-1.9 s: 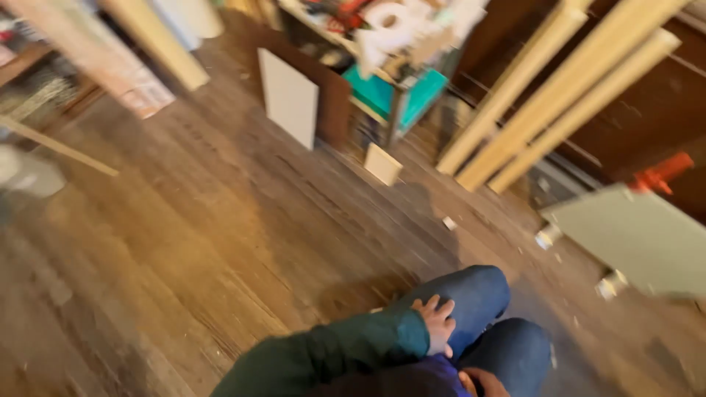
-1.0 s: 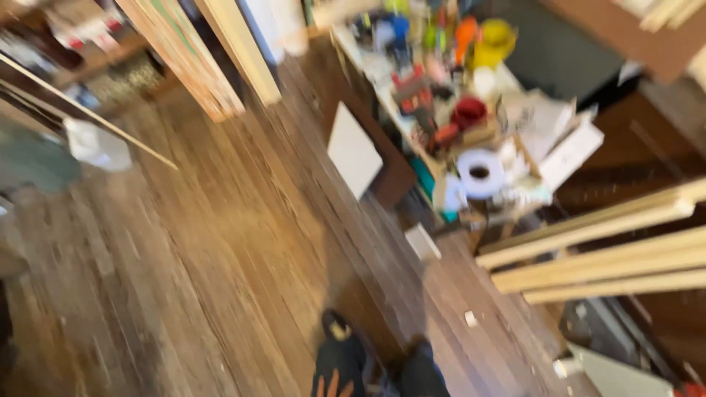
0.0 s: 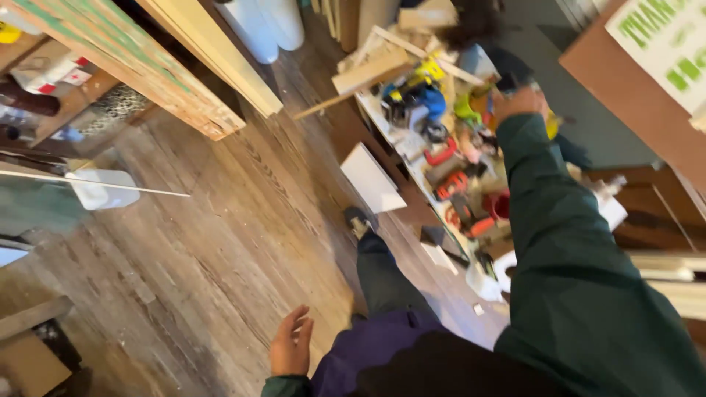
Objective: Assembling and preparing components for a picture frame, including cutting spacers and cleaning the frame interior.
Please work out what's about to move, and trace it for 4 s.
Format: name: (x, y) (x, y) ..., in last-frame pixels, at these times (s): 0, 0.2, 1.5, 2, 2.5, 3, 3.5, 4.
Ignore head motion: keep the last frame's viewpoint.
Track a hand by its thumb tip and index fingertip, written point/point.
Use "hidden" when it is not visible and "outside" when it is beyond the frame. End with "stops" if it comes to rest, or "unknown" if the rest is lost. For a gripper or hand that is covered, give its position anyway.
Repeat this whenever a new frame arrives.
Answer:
flat brush with wooden handle: hidden hidden (288, 174) (146, 243) outside outside outside outside
long plank with green paint stains: (110, 55) (110, 55) (110, 55) (110, 55) (110, 55) (110, 55) outside outside
left hand: (307, 321)/(300, 308) (318, 273)/(311, 258) (231, 255)/(198, 243) (18, 350)/outside outside (1, 170)/(5, 169) (2, 158)/(5, 157) (2, 159)/(5, 157)
right hand: (495, 96)/(517, 95) (491, 88)/(507, 89) (293, 172)/(289, 172) (144, 205)/(143, 209) (24, 194)/(30, 195) outside outside outside

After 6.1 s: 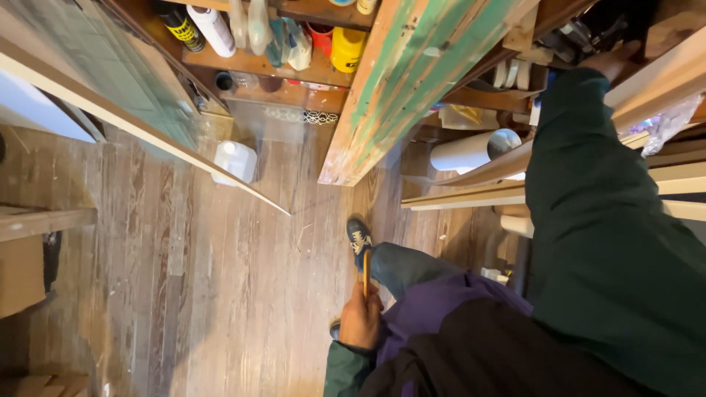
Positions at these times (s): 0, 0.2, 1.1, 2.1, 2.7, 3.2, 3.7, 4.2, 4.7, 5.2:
flat brush with wooden handle: (366, 276) (371, 278) (393, 252) (393, 352) (437, 389) outside outside outside outside outside
blue staple gun: hidden hidden (537, 110) (395, 337) (429, 351) (469, 364) outside outside outside outside
left hand: (372, 295)/(374, 290) (375, 299)/(377, 292) (402, 257)/(407, 247) (411, 375)/(400, 360) outside/(442, 386) outside outside outside outside outside
right hand: (596, 52)/(619, 36) (596, 52)/(620, 38) (544, 113)/(567, 91) (675, 191)/(678, 175) (578, 174)/(569, 149) unknown

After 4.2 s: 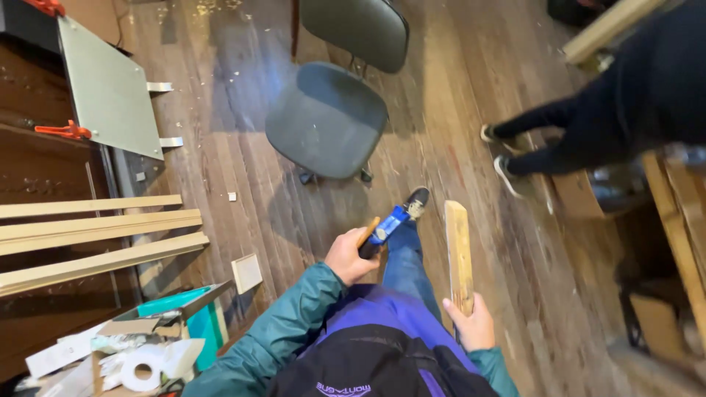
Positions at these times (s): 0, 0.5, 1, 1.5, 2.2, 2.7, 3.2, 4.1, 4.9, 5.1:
flat brush with wooden handle: (367, 233) (372, 79) outside outside (326, 15) (437, 126) (382, 150) (244, 99) hidden hidden
blue staple gun: (383, 232) (393, 71) outside outside outside outside outside outside stops
short flat wooden board: (459, 262) outside outside stops
gray swivel chair: (329, 119) (329, 119) (329, 119) (329, 119) (323, 97) (346, 113) (330, 103) (356, 7) hidden hidden
left hand: (379, 260)/(378, 244) (409, 86)/(403, 77) outside outside (351, 13)/(333, 28) (439, 122)/(431, 118) (393, 151)/(378, 158) (250, 101)/(253, 106) (287, 111)/(285, 118) unknown
right hand: (448, 303)/(459, 298) (454, 22)/(468, 15) outside outside outside outside outside outside (400, 120)/(405, 120) (396, 116)/(401, 110)

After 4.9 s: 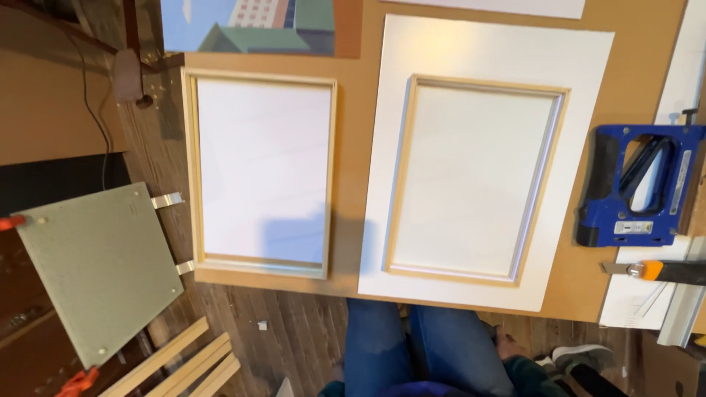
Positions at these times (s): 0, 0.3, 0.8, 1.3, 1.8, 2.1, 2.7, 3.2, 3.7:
flat brush with wooden handle: hidden hidden hidden hidden hidden (323, 306) (550, 333) (563, 304) (580, 305)
thin wooden picture frame with glass: (474, 180) (474, 180) (474, 180) (474, 180) (474, 180) (474, 180) (474, 180) (479, 163) (478, 171)
right hand: (492, 339)/(495, 325) (488, 336)/(494, 315) (496, 322)/(503, 303) (501, 325)/(502, 313) (509, 317)/(511, 304) (539, 345)/(528, 334) (605, 304)/(540, 287) (551, 261)/(543, 228) (559, 268)/(550, 238)

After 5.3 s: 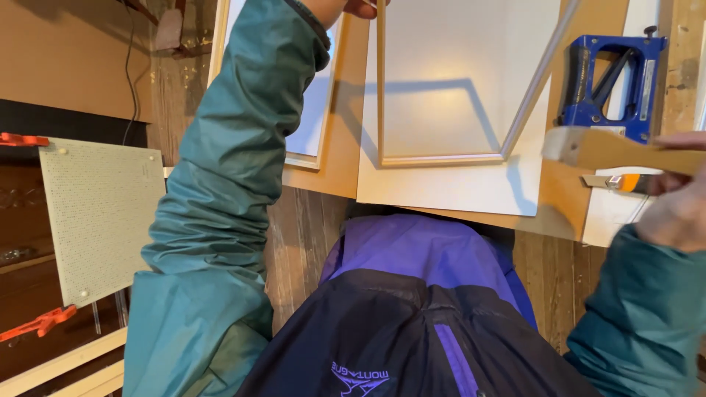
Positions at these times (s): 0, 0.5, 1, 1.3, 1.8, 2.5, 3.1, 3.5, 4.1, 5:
flat brush with wooden handle: (618, 152) (618, 119) (467, 34) (430, 26) (482, 38) (595, 139) (523, 220) (633, 59) (506, 213) (513, 167)
right hand: outside/(664, 158) (660, 174)/(658, 152) (496, 108)/(463, 88) (466, 122)/(428, 110) (492, 136)/(457, 112) (628, 144)/(611, 107) (563, 232)/(529, 208) (631, 131)/(626, 96) (523, 245)/(510, 219) (524, 221)/(512, 189)

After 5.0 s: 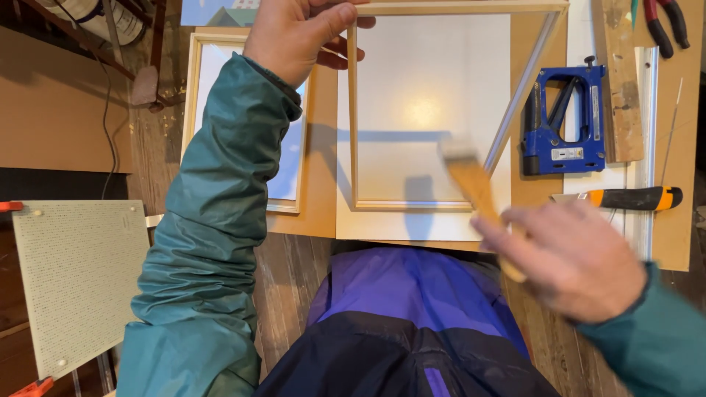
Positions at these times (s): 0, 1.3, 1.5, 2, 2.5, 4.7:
flat brush with wooden handle: (479, 198) (440, 170) (430, 235) (443, 108) (419, 189) (452, 132)
left hand: (344, 9)/(358, 3) (348, 9)/(360, 3) (350, 8)/(362, 1) (350, 9)/(362, 0) (351, 8)/(364, 5) (343, 62)/(351, 64)
right hand: (496, 250)/(480, 220) (457, 223)/(440, 196) (447, 279)/(429, 251) (445, 171)/(435, 150) (439, 230)/(419, 207) (500, 185)/(482, 160)

